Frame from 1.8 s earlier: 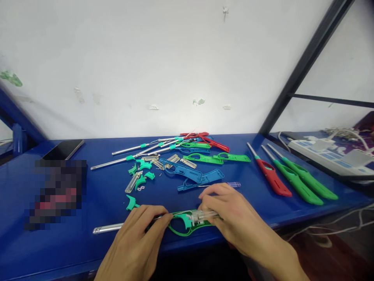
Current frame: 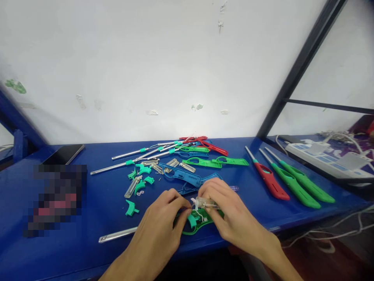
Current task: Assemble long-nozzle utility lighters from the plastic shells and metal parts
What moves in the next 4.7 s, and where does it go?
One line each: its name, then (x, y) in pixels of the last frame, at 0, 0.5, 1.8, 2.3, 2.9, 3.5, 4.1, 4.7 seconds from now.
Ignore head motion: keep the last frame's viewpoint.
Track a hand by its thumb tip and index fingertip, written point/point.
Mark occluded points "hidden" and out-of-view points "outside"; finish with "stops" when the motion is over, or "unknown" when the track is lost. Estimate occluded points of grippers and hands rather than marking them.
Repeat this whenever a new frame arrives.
left hand: (185, 206)/(191, 212) (186, 210)/(194, 211) (189, 211)/(195, 215) (190, 214)/(195, 219) (190, 213)/(197, 216) (189, 212)/(195, 214) (188, 210)/(194, 209) (187, 212)/(194, 214)
right hand: (204, 201)/(205, 211) (208, 199)/(217, 217) (206, 207)/(202, 203) (206, 209)/(200, 201) stops

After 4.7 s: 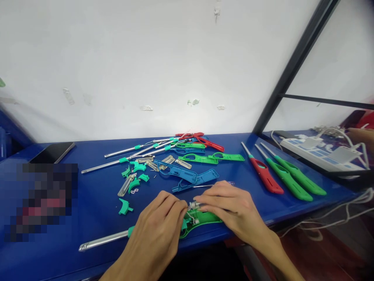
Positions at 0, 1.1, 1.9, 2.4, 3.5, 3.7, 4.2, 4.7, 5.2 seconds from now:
clear plastic fuel tank: (199, 205) (199, 205) (199, 206) (198, 208) (199, 208) (199, 208) (203, 208) (204, 212) (202, 213)
left hand: (182, 209)/(190, 210) (181, 206)/(187, 210) (181, 209)/(189, 211) (177, 211)/(189, 213) (177, 212)/(189, 213) (180, 210)/(190, 213) (166, 224)/(176, 209) (163, 227)/(177, 214) (163, 228)/(178, 214)
right hand: (203, 208)/(194, 199) (201, 208)/(195, 201) (203, 209)/(196, 202) (201, 210)/(194, 203) (203, 210)/(194, 204) (202, 210)/(192, 203) (202, 211)/(195, 203) (204, 215)/(196, 212) (206, 217)/(193, 210)

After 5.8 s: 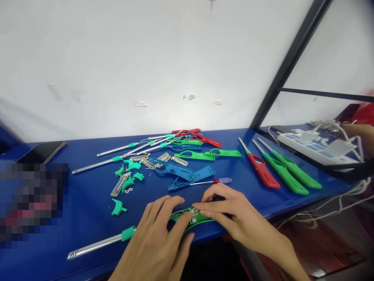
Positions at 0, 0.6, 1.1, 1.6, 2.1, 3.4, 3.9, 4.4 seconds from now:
left hand: (182, 229)/(193, 211) (182, 227)/(191, 215) (182, 224)/(193, 215) (158, 230)/(169, 213) (155, 230)/(168, 217) (159, 234)/(165, 221) (163, 232)/(168, 215) (159, 229)/(171, 218)
right hand: (204, 212)/(189, 209) (205, 213)/(190, 209) (204, 212)/(189, 209) (201, 214)/(190, 199) (184, 224)/(179, 221) (186, 222)/(179, 222) stops

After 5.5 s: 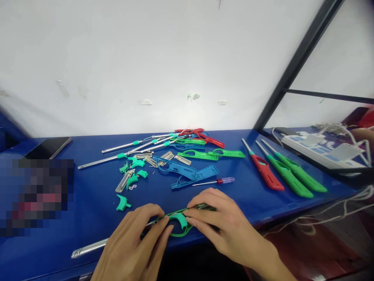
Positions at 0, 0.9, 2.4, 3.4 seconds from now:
green long-nozzle lighter body: (179, 221) (181, 220) (182, 221) (187, 223)
left hand: (163, 229)/(170, 219) (166, 223)/(176, 216) (179, 234)/(176, 217) (176, 224)/(183, 220)
right hand: (190, 220)/(183, 219) (190, 221)/(184, 219) (189, 222)/(182, 206) (194, 230)/(188, 210)

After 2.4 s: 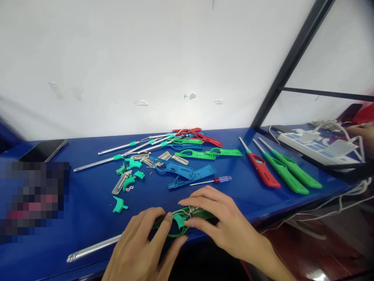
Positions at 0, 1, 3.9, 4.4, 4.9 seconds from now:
green long-nozzle lighter body: (178, 222) (183, 223) (171, 226) stops
green plastic shell half: (224, 152) (224, 152) (178, 201) (182, 202) (184, 208)
left hand: (176, 235)/(173, 217) (171, 225)/(180, 221) (137, 225)/(147, 203) (144, 224)/(148, 208) (146, 230)/(149, 212)
right hand: (186, 222)/(178, 206) (191, 230)/(185, 210) (203, 188)/(194, 182) (209, 171)/(195, 198) (208, 211)/(201, 197)

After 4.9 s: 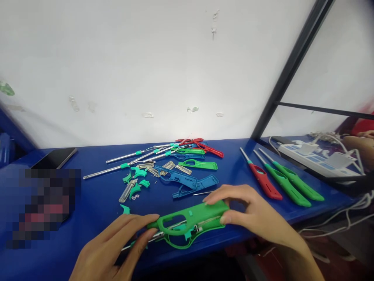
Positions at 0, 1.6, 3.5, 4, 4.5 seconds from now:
green plastic shell half: (190, 216) (193, 225) (186, 226) (186, 230) (186, 231)
left hand: (154, 237)/(156, 220) (157, 243)/(168, 234) unknown
right hand: (213, 220)/(206, 206) (211, 229)/(202, 213) (201, 231)/(194, 220) (197, 242)/(189, 229) (197, 241)/(189, 231)

